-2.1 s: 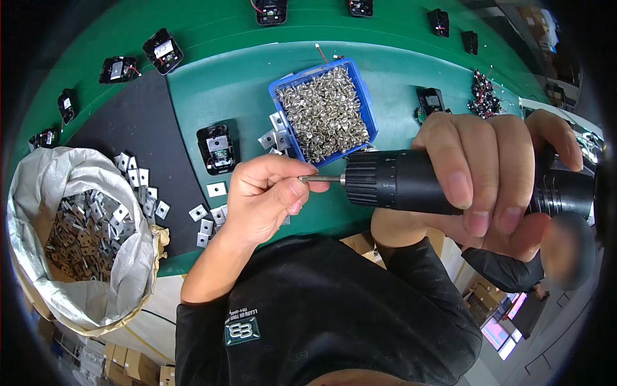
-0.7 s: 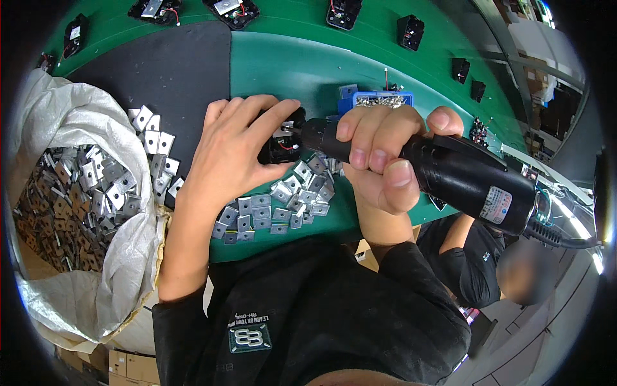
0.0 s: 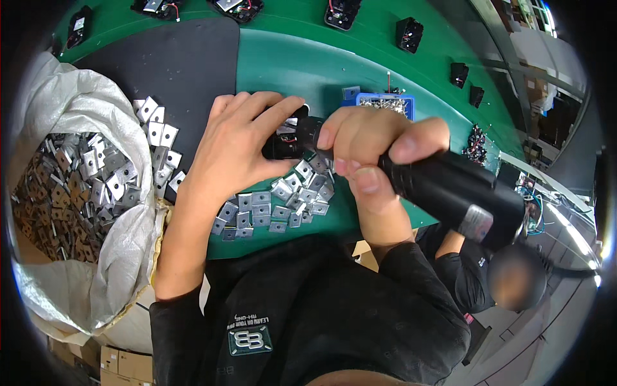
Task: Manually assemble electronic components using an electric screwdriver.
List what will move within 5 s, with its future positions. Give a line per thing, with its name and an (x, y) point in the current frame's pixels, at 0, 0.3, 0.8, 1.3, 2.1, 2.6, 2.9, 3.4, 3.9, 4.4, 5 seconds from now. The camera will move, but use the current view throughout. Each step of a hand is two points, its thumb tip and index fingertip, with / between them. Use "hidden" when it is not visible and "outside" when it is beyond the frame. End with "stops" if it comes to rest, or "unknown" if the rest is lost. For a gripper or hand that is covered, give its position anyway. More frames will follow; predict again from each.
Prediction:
black electric screwdriver: (424, 176) (491, 176) (500, 165) (488, 142) (507, 166) (508, 162) (505, 156) (494, 169) (495, 184) (496, 190) (510, 215)
black plastic housing: (284, 135) (288, 61) outside stops
black plastic housing: (342, 12) (342, 12) (342, 12) (342, 12) (342, 12) (342, 12) outside (295, 124) (297, 115) stops
square metal plate with hole: (255, 173) (255, 173) (255, 173) (257, 175) outside outside outside (302, 21) (298, 61) (294, 111) (294, 111)
left hand: (285, 155)/(300, 102) (274, 82)/(294, 31) (267, 91)/(274, 53) (247, 184)/(247, 169) (304, 0)/outside outside outside (291, 118)/(295, 104) (380, 164)/(392, 132) (397, 168)/(391, 149) (367, 174)/(371, 159)
right hand: (355, 181)/(410, 145) (495, 185)/(536, 141) (495, 163)/(524, 122) (462, 123)/(488, 86) (496, 160)/(521, 115) (494, 169)/(518, 122) (497, 168)/(518, 117) (491, 167)/(508, 127) (508, 192)/(526, 150) (512, 203)/(527, 168) (513, 247)/(550, 200)

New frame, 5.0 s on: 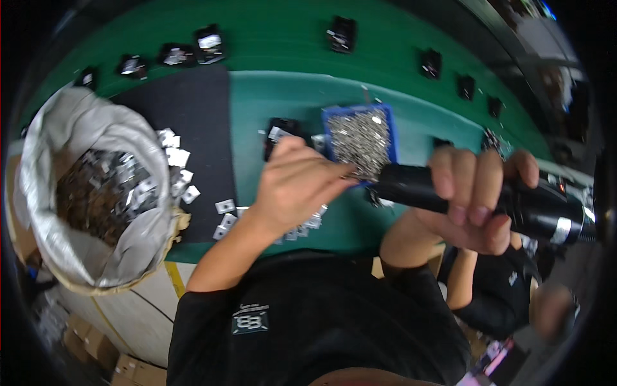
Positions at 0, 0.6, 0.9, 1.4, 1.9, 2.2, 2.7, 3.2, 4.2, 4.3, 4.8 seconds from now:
black electric screwdriver: (487, 198) (473, 194) (467, 187) (458, 176) (399, 147) (394, 144) (388, 145) (370, 148) (465, 134) (459, 130) (468, 138)
black plastic housing: (282, 136) (282, 136) (282, 136) (282, 136) (295, 146) (293, 148) (292, 147) (290, 144) (259, 36) (262, 32) (262, 32)
square metal plate with hole: (278, 134) (278, 134) (278, 134) (285, 136) (293, 139) (294, 140) (293, 141) (292, 138) (260, 33) stops
small silver screw: hidden (334, 180) (329, 176) (316, 160) (301, 140) (291, 126) hidden hidden hidden hidden hidden
left hand: (347, 184)/(346, 168) (344, 189)/(342, 171) (339, 186)/(334, 169) (302, 192)/(309, 121) (288, 169)/(297, 119) (288, 169)/(299, 120) (290, 172)/(298, 122) (288, 169)/(300, 120) (254, 52)/(252, 11) (256, 56)/(252, 15) (306, 166)/(305, 148)
right hand: (499, 237)/(539, 167) (488, 242)/(530, 174) (487, 233)/(523, 162) (455, 216)/(491, 141) (361, 143)/(412, 102) (372, 142)/(418, 98) (372, 144)/(420, 102) (341, 157)/(381, 135) (418, 115)/(454, 77) (416, 112)/(449, 75) (440, 116)/(471, 87)

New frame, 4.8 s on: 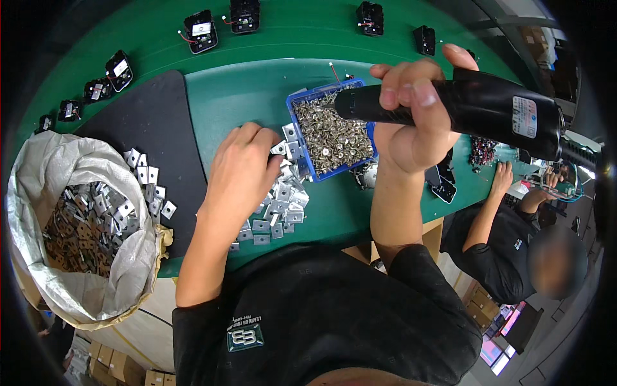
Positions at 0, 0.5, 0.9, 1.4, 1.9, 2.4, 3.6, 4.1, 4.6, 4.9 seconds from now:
black electric screwdriver: (453, 106) (470, 109) (471, 113) (466, 114) (478, 124) (486, 160) (481, 177) (477, 174) (473, 176) (423, 144)
black plastic housing: (245, 15) (245, 15) (245, 15) (228, 17) (252, 149) (255, 143) stops
square metal plate with hole: (279, 149) (256, 37) (241, 13) (230, 12) (256, 140) hidden hidden (255, 144) stops
small silver screw: hidden hidden hidden hidden hidden (326, 144) (314, 158) (313, 160) (308, 162) (268, 143)
left hand: (277, 159)/(273, 140) (239, 55)/(232, 49) (230, 14)/(223, 12) (223, 13)/(220, 3) (254, 142)/(252, 117) (317, 151)/(316, 141) (303, 161)/(305, 150) (306, 167)/(309, 154) (298, 168)/(301, 150) (255, 184)/(251, 114)
right hand: (414, 83)/(450, 45) (432, 93)/(467, 51) (415, 102)/(445, 47) (419, 105)/(442, 45) (464, 125)/(487, 54) (496, 193)/(536, 122) (513, 234)/(554, 158) (510, 231)/(552, 151) (497, 236)/(545, 154) (413, 184)/(443, 80)

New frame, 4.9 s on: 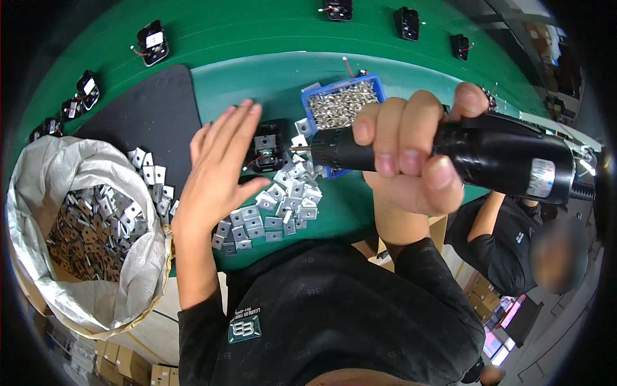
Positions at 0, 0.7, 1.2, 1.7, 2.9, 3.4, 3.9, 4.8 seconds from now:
black electric screwdriver: (448, 154) (386, 136) (376, 148) (459, 160) (485, 108) (496, 113) (489, 106) (499, 157)
black plastic housing: (264, 148) (272, 146) (270, 146) (254, 100) (200, 39) stops
black plastic housing: (337, 9) (337, 9) (337, 9) (337, 9) (337, 9) (337, 9) (285, 2) (263, 163)
square metal plate with hole: (265, 142) (271, 140) (267, 139) (253, 95) (166, 52) stops
square metal plate with hole: hidden hidden hidden hidden (271, 163) (284, 26) outside hidden
left hand: (264, 180)/(260, 110) (280, 170)/(275, 116) (280, 170)/(274, 114) (258, 120)/(253, 67) (265, 174)/(261, 157) (276, 34)/(267, 27) outside (274, 156)/(274, 129)
right hand: (436, 192)/(472, 93) (343, 150)/(376, 73) (310, 160)/(351, 116) (437, 158)/(495, 78) (453, 92)/(467, 38) (456, 100)/(470, 43) (444, 99)/(457, 44) (499, 168)/(528, 102)

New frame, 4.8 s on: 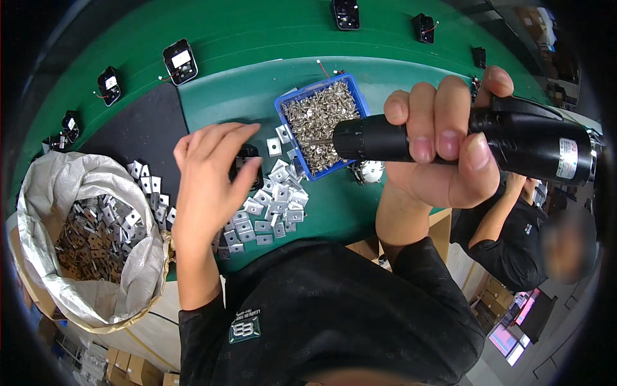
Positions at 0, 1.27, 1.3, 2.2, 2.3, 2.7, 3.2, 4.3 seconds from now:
black electric screwdriver: (472, 140) (446, 166) (446, 166) (432, 159) (430, 160) (357, 145) (341, 142) (324, 151)
black plastic housing: (247, 169) hidden hidden hidden hidden (241, 170) (247, 162) (248, 153)
square metal plate with hole: hidden hidden hidden hidden hidden (238, 164) (241, 152) (243, 145)
small silver screw: hidden (294, 160) (295, 160) (286, 166) (286, 167) (231, 173) hidden hidden
left hand: (257, 162)/(255, 136) (300, 166)/(299, 145) (301, 166)/(299, 146) (297, 170)/(290, 154) (298, 176)/(287, 152) (250, 192)/(237, 134) (262, 182)/(248, 129) (264, 173)/(255, 119)
right hand: (474, 153)/(501, 71) (471, 218)/(519, 117) (471, 219)/(519, 116) (442, 206)/(485, 97) (440, 204)/(479, 93) (314, 179)/(328, 89) (298, 154)/(342, 92) (299, 173)/(322, 121)

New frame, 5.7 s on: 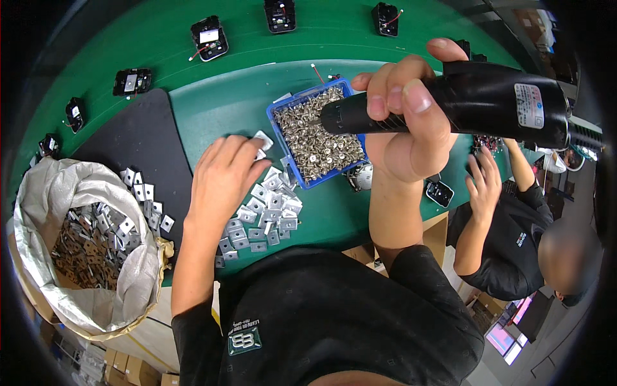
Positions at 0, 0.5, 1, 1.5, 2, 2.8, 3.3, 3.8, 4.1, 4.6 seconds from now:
black electric screwdriver: (448, 104) (459, 108) (466, 105) (465, 105) (469, 126) (464, 178) (451, 213) (443, 211) (438, 207) (363, 157)
black plastic housing: (280, 14) (280, 14) (280, 14) (264, 10) (238, 146) (237, 145) (237, 145) (237, 145) (237, 145) (244, 148)
square metal plate with hole: (259, 154) (234, 129) (261, 8) (260, 8) (234, 138) (234, 140) (234, 140) (234, 140) (234, 140) (243, 141)
small silver screw: hidden hidden hidden hidden hidden (307, 160) (289, 198) (289, 196) (292, 189) (225, 157)
left hand: (261, 165)/(260, 146) (234, 135)/(221, 130) (257, 13)/(243, 7) (259, 9)/outside (228, 137)/(223, 118) (300, 169)/(302, 154) (286, 206)/(297, 189) (280, 202)/(296, 186) (296, 199)/(306, 172) (252, 174)/(244, 119)
right hand: (418, 98)/(430, 30) (440, 107)/(455, 36) (423, 99)/(445, 36) (414, 102)/(438, 37) (461, 128)/(480, 49) (494, 235)/(541, 145) (502, 292)/(556, 205) (483, 292)/(552, 200) (490, 289)/(553, 197) (376, 200)/(411, 91)

